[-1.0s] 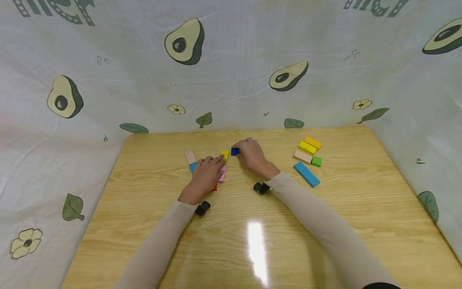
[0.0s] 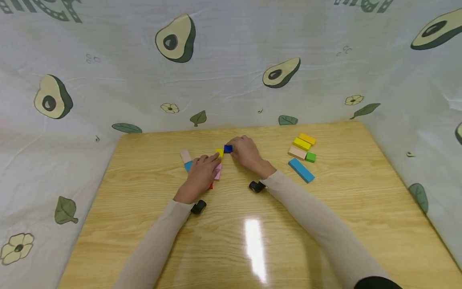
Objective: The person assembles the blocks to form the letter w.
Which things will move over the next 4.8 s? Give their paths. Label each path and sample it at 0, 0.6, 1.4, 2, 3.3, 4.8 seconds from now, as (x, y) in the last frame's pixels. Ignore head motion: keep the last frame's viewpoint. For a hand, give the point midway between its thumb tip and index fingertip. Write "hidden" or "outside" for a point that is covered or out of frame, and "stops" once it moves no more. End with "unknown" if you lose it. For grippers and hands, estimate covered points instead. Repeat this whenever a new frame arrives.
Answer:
natural wood rectangular block: (297, 153) (297, 153) (296, 152) (295, 152) (286, 150) (239, 159)
right hand: (231, 149) (264, 150) (305, 155) (303, 155) (289, 150) (240, 161)

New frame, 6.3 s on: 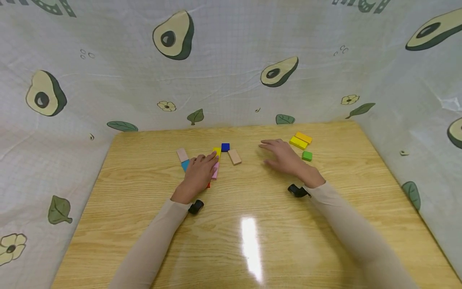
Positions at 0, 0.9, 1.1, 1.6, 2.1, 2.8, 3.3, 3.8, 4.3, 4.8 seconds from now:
yellow rectangular block: (298, 143) (298, 143) (298, 143) (298, 143) (298, 143) (299, 143) (296, 143) (288, 145) (265, 154) (250, 169)
right hand: (263, 153) (296, 146) (300, 144) (305, 142) (306, 142) (306, 139) (300, 141) (291, 146) (268, 155) (251, 171)

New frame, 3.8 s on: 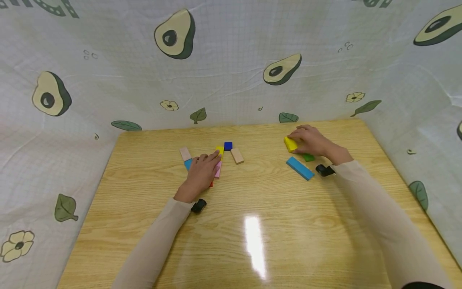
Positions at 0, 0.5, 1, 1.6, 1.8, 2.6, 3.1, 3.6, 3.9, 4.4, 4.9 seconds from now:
yellow rectangular block: (291, 144) (267, 153) (252, 168) (247, 173) (246, 174) (244, 170) stops
right hand: (294, 145) (270, 154) (254, 170) (248, 176) (247, 176) (245, 174) (244, 173) (244, 173) (253, 169) (278, 160) (307, 155)

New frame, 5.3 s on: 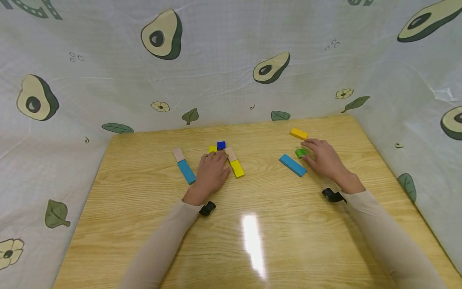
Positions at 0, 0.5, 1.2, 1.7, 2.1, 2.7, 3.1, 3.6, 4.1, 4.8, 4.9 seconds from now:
green cube block: (301, 153) (301, 152) (295, 152) (266, 170) (254, 176) (249, 178) stops
right hand: (306, 151) (305, 153) (299, 154) (268, 172) (256, 179) (250, 180) (257, 175) (286, 164) (294, 165) stops

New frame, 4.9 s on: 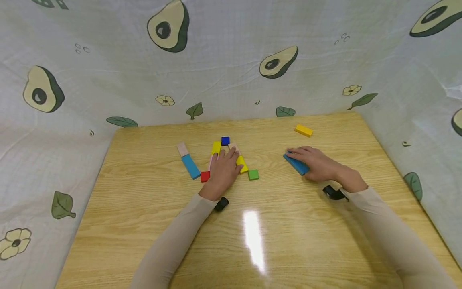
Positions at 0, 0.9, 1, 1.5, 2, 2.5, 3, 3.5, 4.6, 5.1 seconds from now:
long light blue block: (295, 164) (273, 162) (271, 161) (265, 160) stops
right hand: (298, 163) (274, 163) (272, 162) (265, 161) (263, 160) (262, 160) (277, 148) (300, 136) (301, 137) (299, 133)

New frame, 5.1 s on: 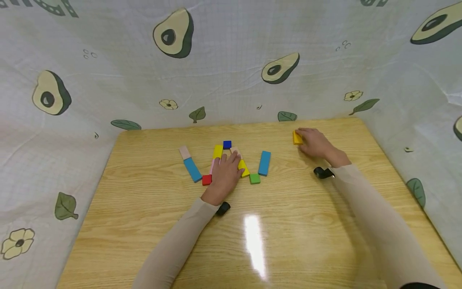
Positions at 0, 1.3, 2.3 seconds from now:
orange-yellow rectangular block: (297, 137) (269, 144) (267, 145)
right hand: (301, 138) (271, 143) (270, 144)

